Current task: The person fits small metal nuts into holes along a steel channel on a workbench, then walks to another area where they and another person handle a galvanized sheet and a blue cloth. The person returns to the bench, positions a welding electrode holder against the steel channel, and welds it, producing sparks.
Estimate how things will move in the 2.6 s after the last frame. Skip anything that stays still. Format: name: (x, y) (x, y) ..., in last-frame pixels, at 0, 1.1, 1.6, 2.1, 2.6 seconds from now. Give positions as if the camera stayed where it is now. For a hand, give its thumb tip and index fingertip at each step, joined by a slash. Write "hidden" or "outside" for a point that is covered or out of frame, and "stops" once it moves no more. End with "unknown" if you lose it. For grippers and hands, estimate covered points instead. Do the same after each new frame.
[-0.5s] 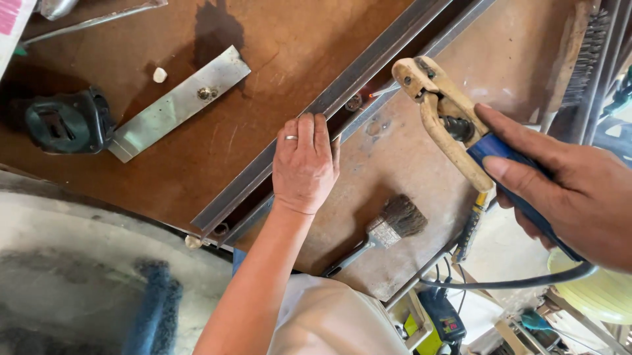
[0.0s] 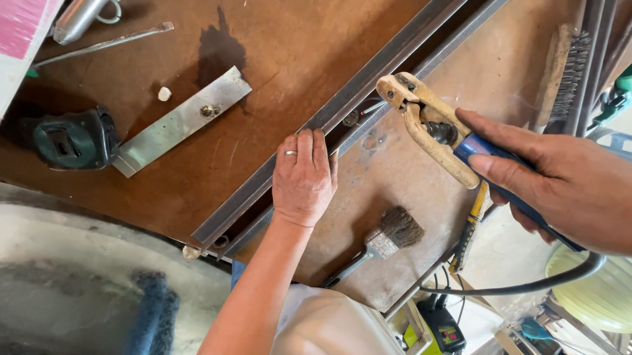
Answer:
blue-handled welding electrode holder: (460, 141) (450, 139) (451, 137) (484, 193) (416, 216)
right hand: (475, 165)/(470, 121) (461, 156)/(454, 112) (467, 160)/(457, 118) (492, 230)/(500, 176) (412, 230)/(425, 206)

